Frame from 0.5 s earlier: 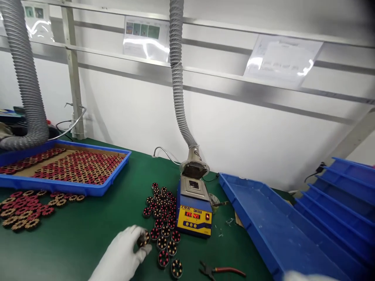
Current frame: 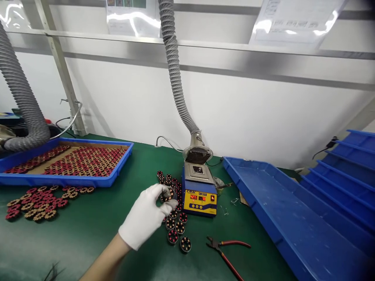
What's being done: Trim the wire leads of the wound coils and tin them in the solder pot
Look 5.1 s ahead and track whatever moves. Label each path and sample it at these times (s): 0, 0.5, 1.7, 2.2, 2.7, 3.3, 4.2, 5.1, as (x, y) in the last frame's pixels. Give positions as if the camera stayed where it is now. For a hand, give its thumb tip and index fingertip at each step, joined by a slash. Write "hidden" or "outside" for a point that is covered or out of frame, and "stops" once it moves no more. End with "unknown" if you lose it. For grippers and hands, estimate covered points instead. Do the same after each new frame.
wound coil in metal ring: (166, 194) (189, 190) (189, 192) (187, 185) (185, 184) (179, 187) (183, 187) (184, 188)
left hand: (173, 199)/(171, 198) (194, 198)/(189, 194) (182, 193)/(192, 185) (184, 191)/(189, 179) (181, 194)/(185, 176) (174, 185)/(179, 182) (176, 188)/(181, 182) (170, 188)/(179, 185)

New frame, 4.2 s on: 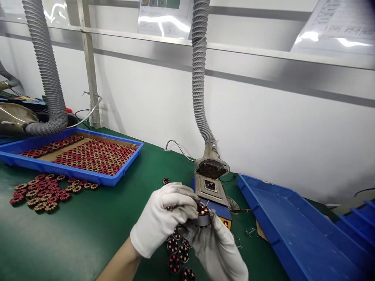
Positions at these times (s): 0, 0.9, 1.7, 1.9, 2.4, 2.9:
left hand: (193, 214)/(200, 209) (184, 212)/(197, 213) (195, 203)/(195, 190) (189, 203)/(190, 195) (185, 193)/(185, 182) (176, 186)/(174, 175)
right hand: (213, 210)/(201, 200) (214, 219)/(206, 201) (200, 219)/(214, 219) (198, 220)/(210, 220) (193, 222)/(204, 224) (190, 222)/(204, 222)

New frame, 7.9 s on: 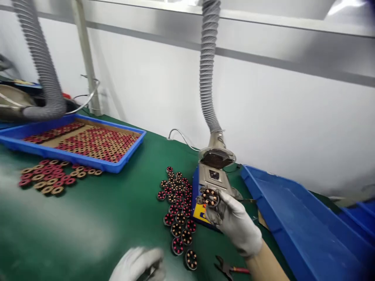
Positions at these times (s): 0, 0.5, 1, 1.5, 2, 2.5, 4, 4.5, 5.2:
wound coil in metal ring: (210, 198) (102, 244) outside hidden hidden hidden hidden hidden hidden
wound coil in metal ring: (169, 219) (169, 219) (169, 219) (169, 219) (160, 218) (228, 201) (207, 200) (209, 202) (202, 199)
right hand: (218, 190)/(210, 189) (114, 239)/(116, 231) unknown

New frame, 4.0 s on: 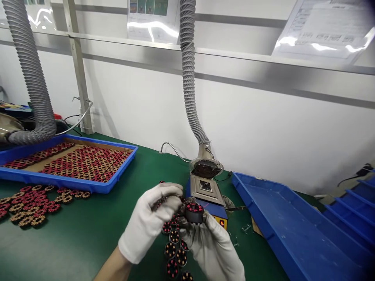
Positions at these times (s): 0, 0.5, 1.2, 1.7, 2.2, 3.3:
left hand: (179, 206)/(186, 198) (189, 217)/(193, 208) (178, 209)/(184, 200) (192, 222)/(196, 199) (197, 225)/(200, 203) (188, 211)/(191, 191)
right hand: (205, 215)/(197, 203) (206, 213)/(194, 207) (195, 216)/(192, 200) (212, 205)/(194, 207) (213, 206)/(194, 202) (185, 220)/(198, 212)

